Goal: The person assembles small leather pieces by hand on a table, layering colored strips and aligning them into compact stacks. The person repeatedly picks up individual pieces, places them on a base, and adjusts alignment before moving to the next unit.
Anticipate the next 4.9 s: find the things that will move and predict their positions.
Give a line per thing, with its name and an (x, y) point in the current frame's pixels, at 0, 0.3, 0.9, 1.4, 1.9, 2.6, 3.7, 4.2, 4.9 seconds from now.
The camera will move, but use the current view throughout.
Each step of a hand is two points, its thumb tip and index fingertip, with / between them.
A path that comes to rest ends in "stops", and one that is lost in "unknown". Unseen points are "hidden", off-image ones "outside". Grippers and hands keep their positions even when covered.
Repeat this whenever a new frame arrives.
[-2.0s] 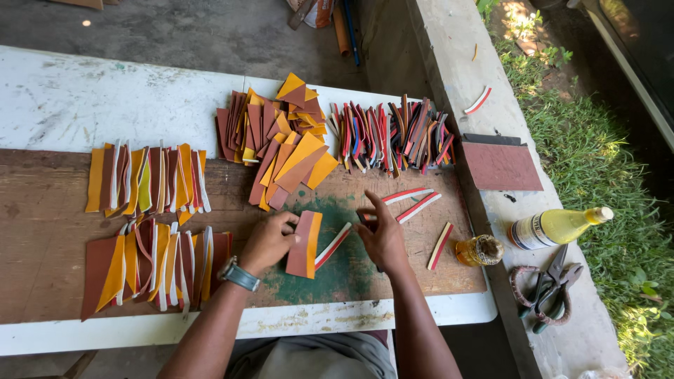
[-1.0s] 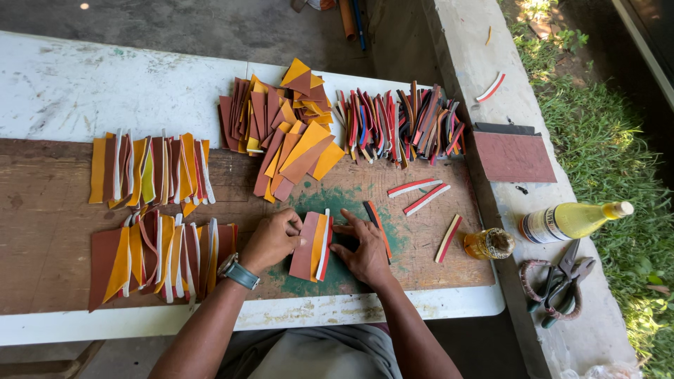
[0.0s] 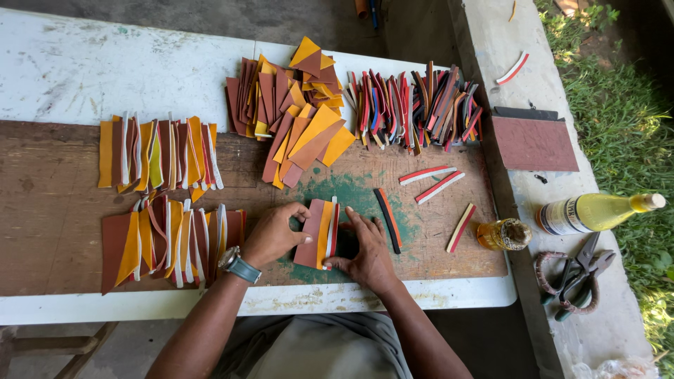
brown leather piece with yellow edge: (315, 234) (315, 235) (314, 233) (317, 238) (321, 234) (327, 220) (340, 235) (340, 236) (312, 224)
red and white strip: (333, 232) (332, 233) (331, 233) (333, 235) (336, 225) (359, 241) (357, 241) (356, 242) (343, 253)
left hand: (308, 239)/(305, 216) (310, 240)/(306, 217) (309, 240)/(305, 215) (312, 250)/(328, 215) (315, 247)/(330, 216) (322, 223)/(320, 211) (341, 246)/(334, 214) (340, 246)/(335, 212) (313, 232)/(303, 202)
right hand: (323, 268)/(349, 208) (324, 267)/(350, 209) (329, 265)/(349, 210) (328, 267)/(347, 213) (338, 262)/(324, 228) (366, 226)/(389, 191) (354, 249)/(376, 195) (353, 250)/(372, 195) (364, 237)/(344, 213)

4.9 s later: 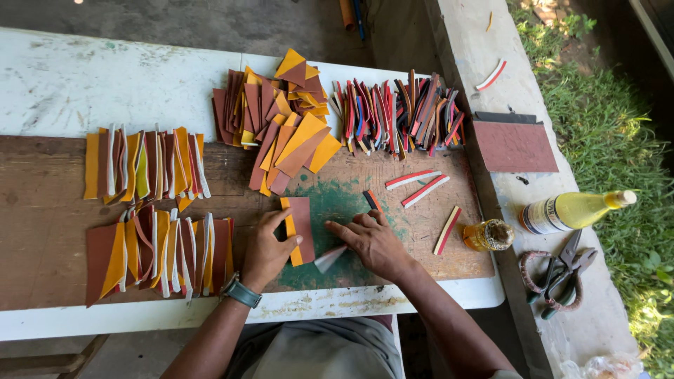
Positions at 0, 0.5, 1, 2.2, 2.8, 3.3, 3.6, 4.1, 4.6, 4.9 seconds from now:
brown leather piece with yellow edge: (299, 230) (322, 239) (323, 239) (332, 236) (332, 237) (329, 235) (327, 239) (319, 242) (306, 247) (213, 227)
red and white strip: (331, 257) (348, 227) (347, 229) (348, 230) (347, 231) (344, 229) (344, 230) (332, 222) (316, 219) (236, 212)
left hand: (300, 237)/(290, 207) (321, 249)/(316, 219) (325, 247)/(316, 216) (330, 247)/(323, 215) (329, 247)/(323, 216) (328, 246)/(320, 216) (322, 237)/(310, 209) (321, 232)/(320, 218) (313, 233)/(311, 224) (224, 213)/(224, 201)
right hand: (350, 240)/(330, 217) (356, 240)/(364, 199) (352, 256)/(356, 208) (349, 265)/(354, 215) (347, 265)/(357, 211) (341, 255)/(354, 206) (342, 230)/(355, 193) (338, 227)/(360, 192) (323, 240)/(337, 205) (321, 245)/(335, 206)

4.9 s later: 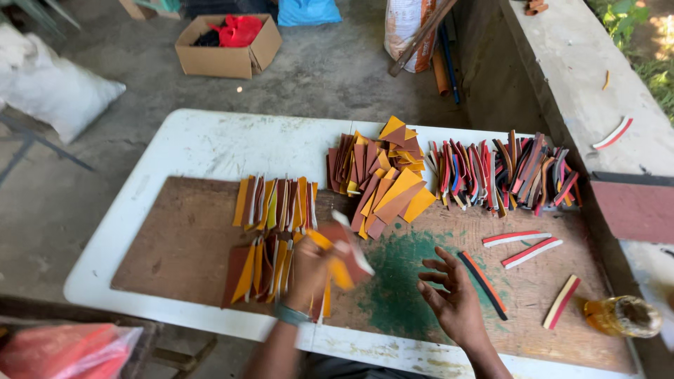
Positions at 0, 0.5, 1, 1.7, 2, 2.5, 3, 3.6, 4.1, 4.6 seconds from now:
brown leather piece with yellow edge: (337, 254) (247, 202) (260, 200) stops
red and white strip: (355, 244) (262, 202) (266, 199) stops
yellow and tan leather piece: (399, 196) (399, 196) (399, 196) (417, 262) (430, 290) (421, 280) (404, 274) (416, 279) stops
red and white strip: (515, 237) (515, 237) (515, 237) (530, 231) (502, 246) (438, 274) (446, 266) (437, 278) stops
left hand: (342, 246)/(342, 235) (256, 199)/(252, 190) (373, 199)/(365, 182) (407, 256)/(396, 228) (419, 284)/(407, 253) (413, 279)/(413, 262) (401, 275)/(400, 259) (415, 291)/(410, 260) (414, 291)/(410, 259) (412, 293)/(429, 258)
right hand: (424, 289)/(440, 252) (453, 307)/(460, 286) (449, 305)/(455, 286) (523, 245)/(522, 210) (509, 253)/(511, 227) (447, 289)/(472, 256) (454, 286)/(467, 244) (442, 308)/(453, 259) (435, 309)/(448, 265) (436, 308)/(445, 265)

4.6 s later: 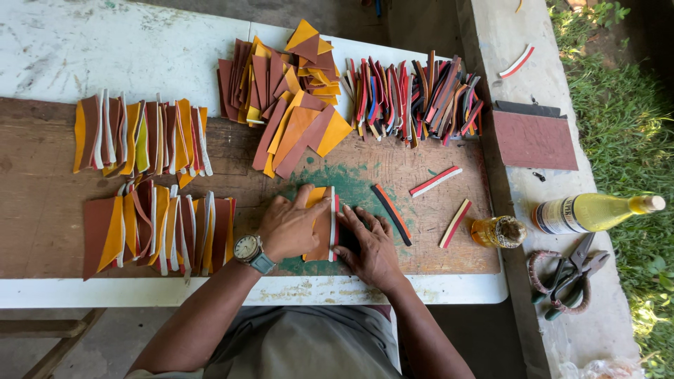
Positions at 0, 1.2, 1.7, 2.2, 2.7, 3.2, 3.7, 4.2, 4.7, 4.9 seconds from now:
yellow and tan leather piece: (318, 223) (316, 221) (323, 221) (310, 221) (315, 218) (302, 224) (315, 218) stops
red and white strip: (334, 223) (333, 208) (336, 202) (425, 171) (449, 213) stops
red and white strip: (435, 181) (435, 181) (435, 181) (435, 181) (368, 202) (348, 217) (344, 218) (338, 219) stops
left hand: (310, 237)/(328, 198) (320, 229)/(319, 197) (327, 230)/(324, 195) (313, 228)/(303, 189) (317, 227)/(332, 224) (302, 224)/(295, 207) (314, 224)/(319, 192) (319, 233)/(319, 189) stops
right hand: (333, 250)/(344, 207) (348, 230)/(356, 194) (357, 225)/(361, 188) (421, 188)/(428, 155) (371, 221)/(384, 188) (355, 237)/(369, 197) (345, 245)/(359, 199) (339, 246)/(352, 201) stops

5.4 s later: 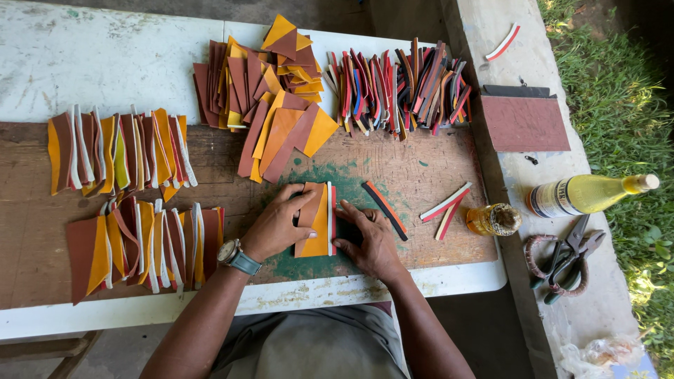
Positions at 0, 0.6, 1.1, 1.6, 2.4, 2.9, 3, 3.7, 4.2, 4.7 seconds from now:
yellow and tan leather piece: (312, 219) (311, 214) (313, 210) (318, 224) (336, 257) (168, 254) (20, 202) (21, 177) stops
red and white strip: (332, 218) (330, 215) (331, 212) (333, 220) (352, 221) (221, 178) (87, 150) hidden hidden (42, 140)
orange and brown leather piece: (280, 138) (280, 138) (280, 138) (280, 138) (280, 138) (280, 138) (280, 138) (280, 138) (283, 161) (322, 184)
left hand: (316, 237)/(313, 190) (318, 237)/(316, 196) (318, 237)/(317, 197) (326, 222)/(312, 168) (341, 218)/(340, 201) (219, 193)/(213, 166) (109, 153)/(100, 133) (227, 134)/(212, 104) (267, 148)/(261, 131) (300, 210)/(289, 203)
right hand: (334, 246)/(344, 199) (333, 244)/(342, 198) (333, 243)/(342, 198) (333, 242)/(347, 191) (346, 241)/(363, 204) (327, 256)/(353, 204) (339, 257)/(365, 205) (351, 255)/(360, 226) (401, 239)/(417, 213) (396, 224)/(412, 195)

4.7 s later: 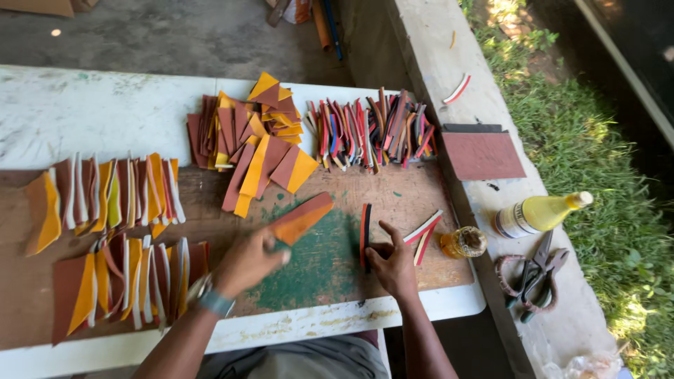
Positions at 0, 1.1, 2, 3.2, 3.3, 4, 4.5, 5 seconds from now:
orange and brown leather piece: (301, 219) (290, 256) (292, 258) (298, 274) stops
black and orange strip: (365, 238) (347, 220) (350, 233) (314, 268) stops
left hand: (280, 243)/(270, 237) (287, 259)/(289, 243) (289, 258)/(289, 239) (294, 276)/(295, 254) (293, 276)/(295, 253) (290, 278)/(293, 254) (292, 280)/(295, 254) (291, 284)/(295, 258)
right hand: (369, 251)/(383, 223) (364, 248)/(377, 219) (362, 254)/(365, 219) (326, 287)/(330, 245) (324, 288)/(328, 244) (314, 302)/(323, 245) stops

